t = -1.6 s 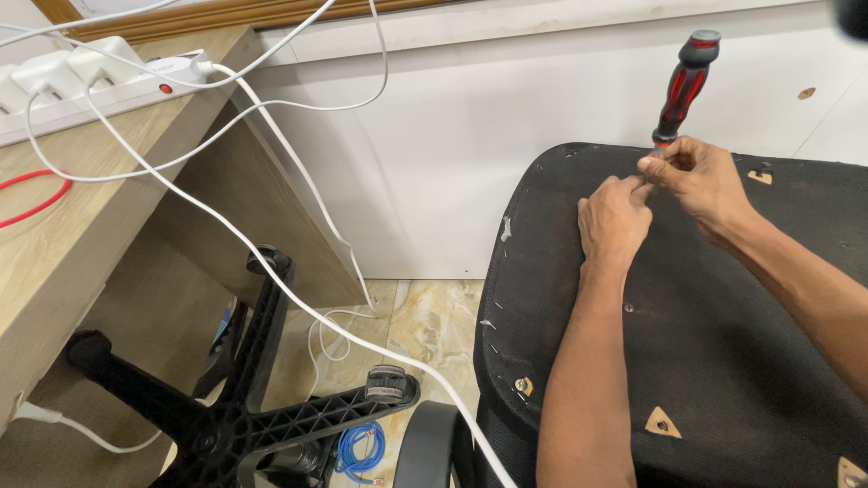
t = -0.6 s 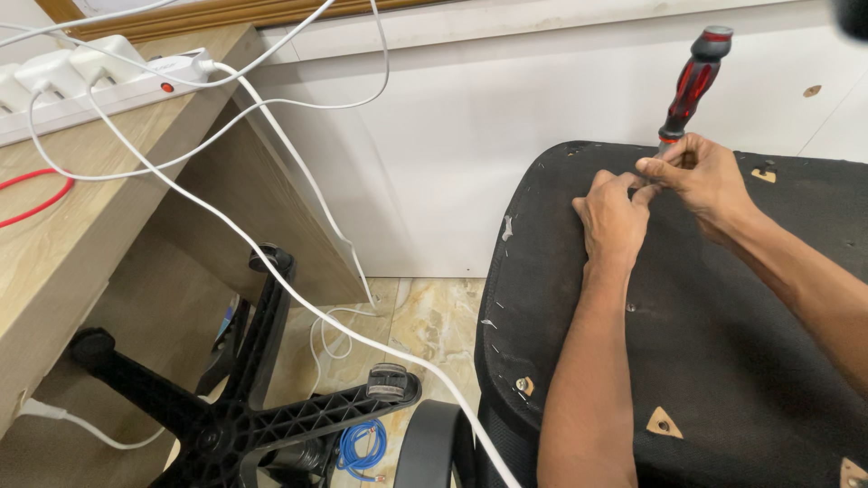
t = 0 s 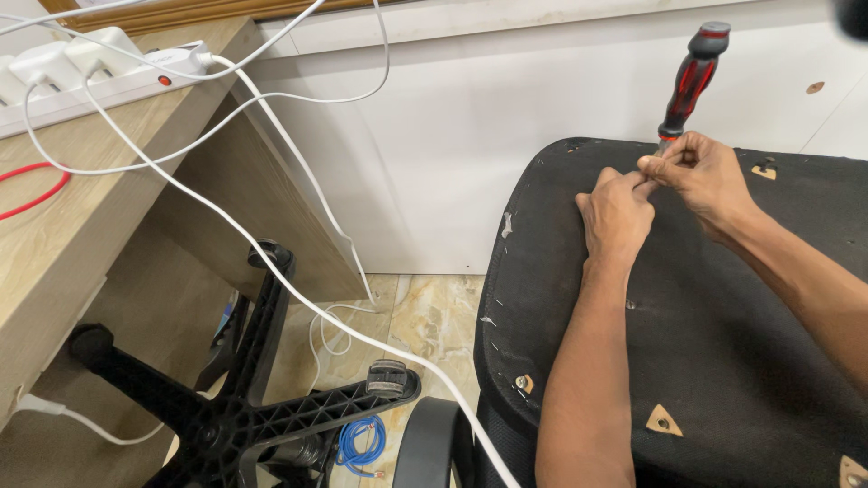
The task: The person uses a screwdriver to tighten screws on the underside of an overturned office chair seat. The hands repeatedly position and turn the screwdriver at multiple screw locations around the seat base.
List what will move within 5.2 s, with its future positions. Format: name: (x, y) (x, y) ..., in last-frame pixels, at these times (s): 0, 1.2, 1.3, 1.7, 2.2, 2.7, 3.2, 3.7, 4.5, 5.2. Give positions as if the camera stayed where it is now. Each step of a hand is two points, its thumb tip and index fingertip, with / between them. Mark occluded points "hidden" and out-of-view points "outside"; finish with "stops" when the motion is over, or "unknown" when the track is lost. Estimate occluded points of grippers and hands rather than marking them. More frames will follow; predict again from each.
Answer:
red and black screwdriver: (679, 107) (672, 114) (674, 113) (668, 113) (659, 113) (667, 114) (686, 116) (677, 114) (672, 112) (679, 118)
left hand: (647, 183)/(649, 179) (662, 194)/(642, 183) (652, 190)/(645, 185) (659, 197)/(641, 187) (642, 194)/(643, 192) (642, 195)/(647, 190) (648, 195)/(652, 187) (656, 191)/(648, 187) (648, 189)/(651, 186) (649, 189)/(649, 188)
right hand: (647, 161)/(659, 160) (652, 167)/(651, 168) (646, 165)/(659, 166) (650, 168)/(650, 168) (647, 166)/(644, 164) (652, 162)/(640, 159) (657, 164)/(651, 162) (657, 164)/(653, 166) (656, 164)/(644, 161) (647, 169)/(657, 166)

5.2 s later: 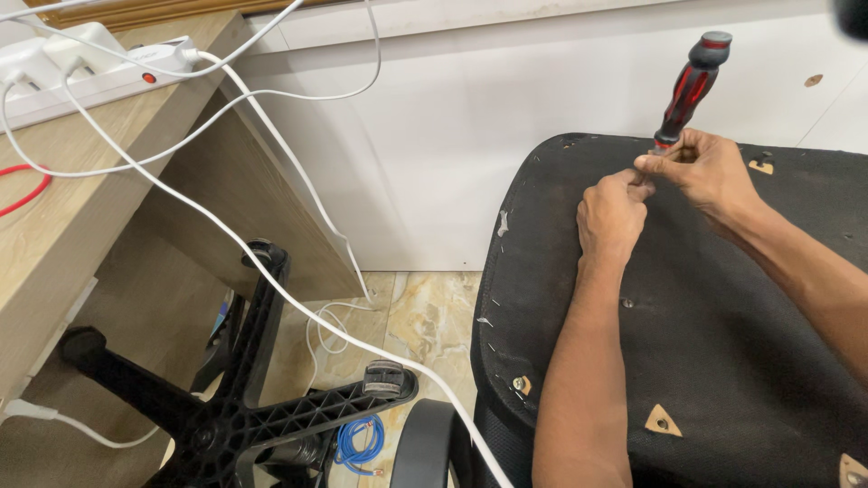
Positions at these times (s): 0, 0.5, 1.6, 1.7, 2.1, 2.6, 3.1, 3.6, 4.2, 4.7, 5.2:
red and black screwdriver: (678, 113) (657, 109) (675, 111) (675, 111) (668, 111) (658, 117) (683, 120) (672, 120) (665, 118) (674, 116) (673, 117)
right hand: (645, 165)/(656, 161) (648, 160)/(647, 151) (667, 136)/(651, 126) (657, 139)/(660, 128) (647, 142)/(656, 130) (647, 146)/(659, 128) (652, 148)/(668, 131) (651, 148)/(657, 136) (654, 148)/(645, 137) (655, 145)/(672, 134) (656, 147)/(673, 132)

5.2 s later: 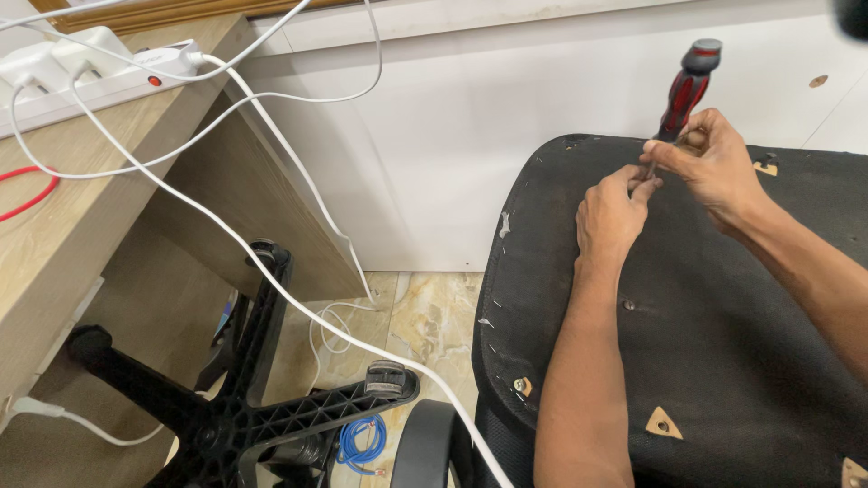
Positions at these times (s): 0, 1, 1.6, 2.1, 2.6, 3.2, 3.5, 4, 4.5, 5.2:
red and black screwdriver: (675, 115) (681, 115) (672, 109) (666, 111) (672, 113) (658, 115) (650, 116) (747, 116) (808, 133) (801, 155)
black office chair seat: (707, 320) (707, 320) (707, 320) (707, 320) (707, 320) (707, 320) (707, 320) (707, 320) (669, 312) (666, 309)
left hand: (655, 179)/(650, 175) (646, 183)/(651, 179) (646, 179)/(652, 177) (644, 181)/(651, 181) (645, 181)/(653, 179) (641, 180)/(646, 180) (638, 177)/(643, 176) (612, 184)/(613, 185) (602, 184)/(599, 187) (668, 202)/(677, 196)
right hand: (658, 145)/(676, 130) (654, 144)/(667, 129) (658, 135)/(658, 133) (662, 137)/(647, 132) (669, 131)/(649, 119) (653, 131)/(648, 128) (648, 130)/(647, 125) (751, 131)/(750, 138) (761, 157)/(767, 167) (770, 162)/(773, 175)

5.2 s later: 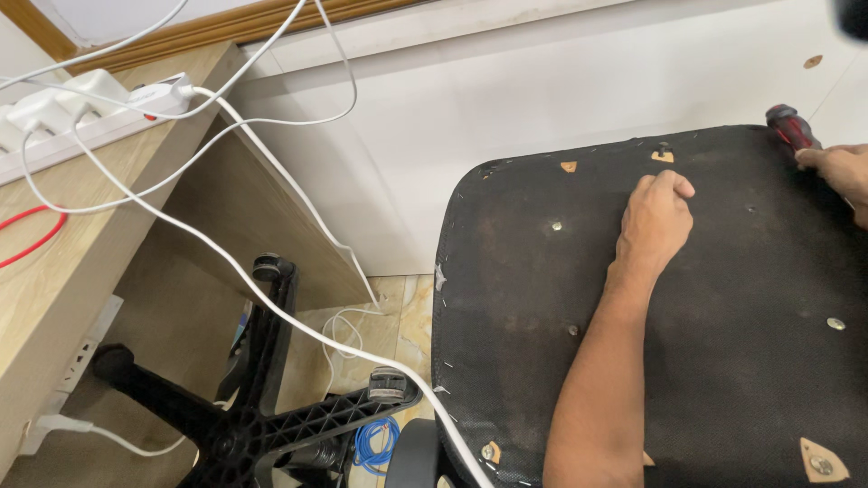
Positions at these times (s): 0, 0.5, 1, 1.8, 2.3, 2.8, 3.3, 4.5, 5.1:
red and black screwdriver: (806, 149) (619, 230) (641, 225) stops
small silver screw: hidden hidden hidden (779, 196) (761, 197) (761, 196) (755, 195) stops
left hand: (677, 196)/(685, 189) (711, 161)/(703, 153) (682, 183)/(676, 158) (769, 216)/(726, 223) (761, 207)/(724, 220) (758, 202)/(725, 215) (762, 201)/(726, 214) (749, 193)/(719, 211) (748, 197)/(721, 210)
right hand: (786, 150)/(790, 163) (680, 226)/(678, 208) (699, 195)/(692, 185) (791, 189)/(787, 181) (773, 202)/(774, 193) (767, 200)/(772, 191) (763, 195)/(770, 182) (754, 203)/(761, 188) (760, 196)/(768, 182)

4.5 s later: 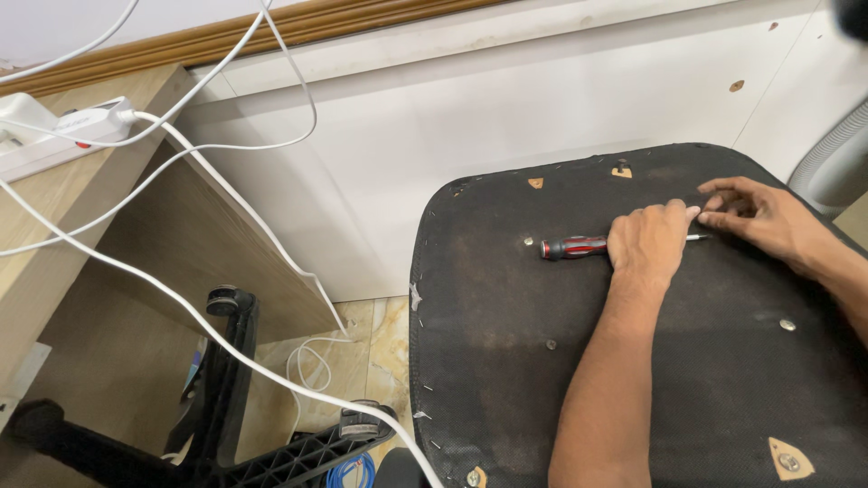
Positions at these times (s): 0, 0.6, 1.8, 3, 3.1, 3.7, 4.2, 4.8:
red and black screwdriver: (599, 245) (599, 245) (737, 143) (688, 142) (685, 143) (685, 142) (685, 133) (678, 135)
small silver screw: (700, 213) (700, 213) (669, 217) hidden hidden hidden hidden hidden
left hand: (697, 211)/(672, 228) (696, 215)/(673, 227) (645, 193)/(640, 190) (678, 213)/(662, 204) (673, 203)/(664, 199) (670, 201)/(667, 198) (689, 201)/(677, 197) (688, 195)/(682, 196)
right hand: (703, 220)/(708, 206) (708, 214)/(714, 200) (715, 162)/(710, 165) (675, 182)/(680, 182) (668, 182)/(684, 180) (674, 172)/(683, 176) (682, 176)/(690, 179) (681, 177)/(681, 176)

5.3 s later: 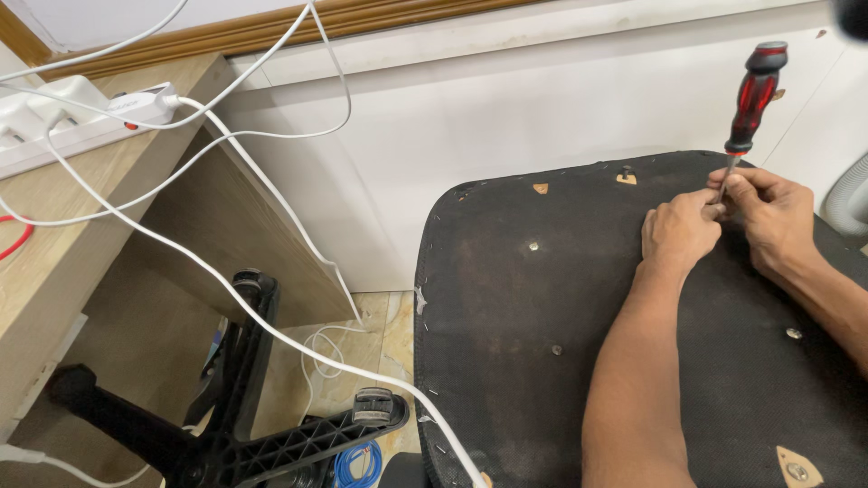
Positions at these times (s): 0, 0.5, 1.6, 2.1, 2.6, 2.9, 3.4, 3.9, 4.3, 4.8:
red and black screwdriver: (743, 130) (749, 134) (766, 140) (748, 140) (761, 140) (778, 145) (770, 149) (775, 156) (805, 158) (814, 164)
left hand: (720, 210)/(721, 204) (725, 209)/(726, 205) (731, 207)/(735, 205) (735, 202)/(728, 195) (734, 210)/(732, 199) (733, 210)/(732, 202) (739, 212)/(735, 200) (762, 214)/(753, 205) (756, 227)/(763, 213) (763, 228)/(761, 221)
right hand: (732, 177)/(718, 177) (729, 178)/(722, 184) (735, 186)/(744, 188) (734, 185)/(729, 188) (739, 185)/(730, 189) (734, 189)/(747, 189) (737, 190)/(742, 199) (760, 201)/(761, 199) (772, 200)/(767, 201) (770, 203)/(782, 210)

